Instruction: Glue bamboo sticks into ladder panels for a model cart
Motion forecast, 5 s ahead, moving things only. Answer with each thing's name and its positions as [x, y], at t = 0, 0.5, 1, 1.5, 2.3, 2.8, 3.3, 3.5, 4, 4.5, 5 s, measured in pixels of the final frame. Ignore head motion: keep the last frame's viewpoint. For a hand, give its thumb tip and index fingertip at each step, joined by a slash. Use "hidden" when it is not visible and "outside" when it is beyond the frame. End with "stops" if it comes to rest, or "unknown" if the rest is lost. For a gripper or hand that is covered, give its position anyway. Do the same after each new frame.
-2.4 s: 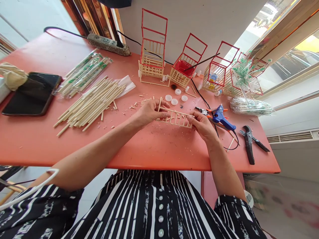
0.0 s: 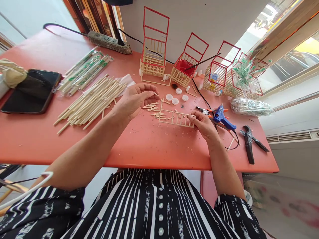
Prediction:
blue hot glue gun: [220, 116] [220, 116] [220, 116] [220, 116] [220, 115] [233, 100] [196, 105] [194, 107] stops
short bamboo stick: [157, 95] [156, 95] [158, 95] [155, 99] [163, 101] [165, 101] stops
left hand: [155, 93]/[155, 90] [158, 95]/[156, 90] [161, 96]/[157, 90] [162, 91]/[155, 92] [165, 98]/[157, 96] [169, 100]/[163, 98] [174, 106]/[165, 103] [172, 105]/[166, 103] stops
right hand: [186, 115]/[188, 120] [186, 114]/[188, 120] [189, 116]/[188, 117] [223, 117]/[225, 114] [221, 123]/[226, 114] [224, 106]/[220, 104] [193, 116]/[189, 118] [191, 117]/[188, 120] [189, 118]/[190, 124] [190, 117]/[192, 125] [190, 117]/[190, 123]

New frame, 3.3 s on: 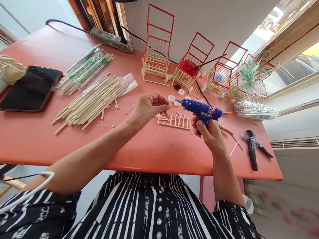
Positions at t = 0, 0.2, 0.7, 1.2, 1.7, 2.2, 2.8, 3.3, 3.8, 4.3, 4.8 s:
blue hot glue gun: [202, 111] [200, 112] [197, 112] [197, 113] [197, 112] [197, 112] [197, 112] [198, 113] [198, 113] [191, 116] [191, 117]
short bamboo stick: [168, 104] [169, 103] [169, 103] [169, 104] [168, 104] [169, 104] [169, 104] [169, 102] [162, 96] stops
left hand: [176, 108]/[168, 104] [174, 108]/[168, 104] [173, 108]/[168, 105] [175, 108]/[167, 105] [173, 108]/[167, 104] [174, 109]/[167, 105] [172, 109]/[168, 106] [172, 105]/[168, 104] [167, 90]/[159, 97] stops
right hand: [196, 120]/[191, 121] [194, 121]/[191, 123] [192, 121]/[192, 127] [192, 121]/[195, 128] [192, 121]/[192, 126] [193, 120]/[194, 128] [192, 120]/[194, 126] [194, 121]/[193, 125] [193, 121]/[191, 123] [186, 123]/[189, 126] [186, 122]/[189, 126]

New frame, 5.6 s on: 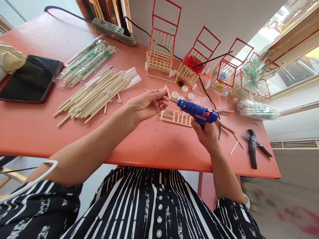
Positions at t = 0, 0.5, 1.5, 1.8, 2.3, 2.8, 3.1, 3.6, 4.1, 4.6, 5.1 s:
blue hot glue gun: [198, 113] [199, 113] [199, 113] [197, 114] [238, 114] [231, 119] [227, 118] [227, 119] stops
short bamboo stick: [168, 92] [168, 91] [168, 92] [167, 91] [170, 96] [174, 103] [175, 106] [180, 109] [182, 111] [189, 111] [189, 112]
left hand: [170, 88]/[165, 92] [171, 87]/[165, 91] [172, 87]/[165, 92] [170, 86]/[163, 90] [176, 89]/[167, 94] [178, 97]/[170, 100] [181, 100]/[172, 103] [185, 110]/[176, 108] [185, 114]/[178, 113] [166, 105]/[168, 103] [164, 107]/[165, 99]
right hand: [191, 120]/[192, 122] [191, 120]/[194, 124] [191, 119]/[192, 122] [188, 121]/[191, 124] [232, 121]/[237, 118] [232, 126]/[233, 120] [229, 127]/[229, 118] [213, 114]/[212, 113] [178, 115]/[180, 118] [188, 110]/[189, 112] [187, 109]/[190, 112]

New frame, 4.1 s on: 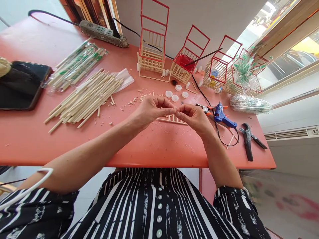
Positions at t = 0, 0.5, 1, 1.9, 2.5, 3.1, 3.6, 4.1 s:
bamboo ladder panel: [172, 119] [172, 119] [172, 119] [178, 126] [183, 104] stops
short bamboo stick: [176, 109] [183, 109] [184, 110] [190, 107] [185, 105] [182, 106] [181, 107] [179, 108]
left hand: [179, 112]/[173, 111] [161, 105]/[162, 102] [159, 106]/[159, 98] [173, 119]/[164, 118] [177, 106]/[169, 105] [178, 106]/[171, 106] [180, 106]/[171, 106] [182, 107]/[172, 108]
right hand: [172, 113]/[175, 116] [182, 108]/[184, 110] [181, 107]/[184, 110] [188, 103]/[191, 107] [186, 107]/[186, 111] [183, 108]/[183, 112] stops

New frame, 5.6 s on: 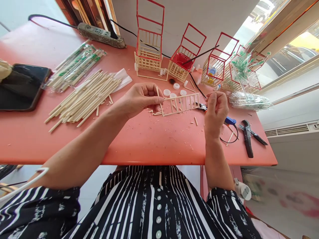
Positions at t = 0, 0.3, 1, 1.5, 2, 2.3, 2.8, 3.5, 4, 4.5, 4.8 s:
left hand: [169, 100]/[161, 99] [165, 99]/[156, 99] [164, 96]/[156, 97] [164, 101]/[164, 99] [168, 104]/[166, 105] [170, 104]/[164, 107] [170, 106]/[163, 110] [171, 103]/[164, 109] [167, 95]/[164, 101] [167, 95]/[158, 101] [165, 95]/[159, 99]
right hand: [215, 92]/[206, 97] [210, 91]/[196, 101] [202, 93]/[196, 107] [203, 92]/[196, 104] [201, 93]/[196, 104] [200, 93]/[194, 104] [201, 93]/[194, 104] [201, 92]/[195, 104] [204, 91]/[197, 104] [202, 93]/[195, 103] [207, 91]/[195, 102]

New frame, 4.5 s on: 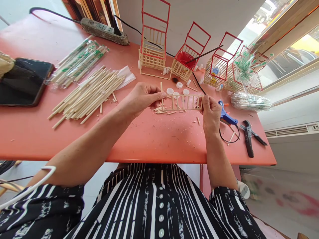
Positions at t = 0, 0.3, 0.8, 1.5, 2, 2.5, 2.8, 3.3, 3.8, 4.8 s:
bamboo ladder panel: [182, 103] [183, 102] [182, 93] [182, 92] [185, 86] [185, 86] [181, 78] [182, 82] [184, 97] [172, 95]
short bamboo stick: [173, 103] [172, 102] [172, 94] [172, 93] [173, 89] [172, 90] [168, 83] [170, 87] [173, 98] [165, 96]
left hand: [172, 94]/[163, 100] [170, 94]/[163, 98] [166, 88]/[161, 93] [167, 85]/[162, 91] [166, 82]/[162, 88] [164, 84]/[161, 89] [160, 77]/[157, 83] [161, 82]/[159, 87] [168, 89]/[164, 95] [160, 91]/[157, 93]
right hand: [207, 93]/[199, 103] [212, 91]/[199, 101] [213, 91]/[202, 95] [212, 91]/[200, 96] [202, 93]/[190, 99] [179, 106]/[177, 105] [211, 92]/[205, 101] [220, 91]/[211, 90] [208, 92]/[201, 92] [207, 94]/[205, 90]

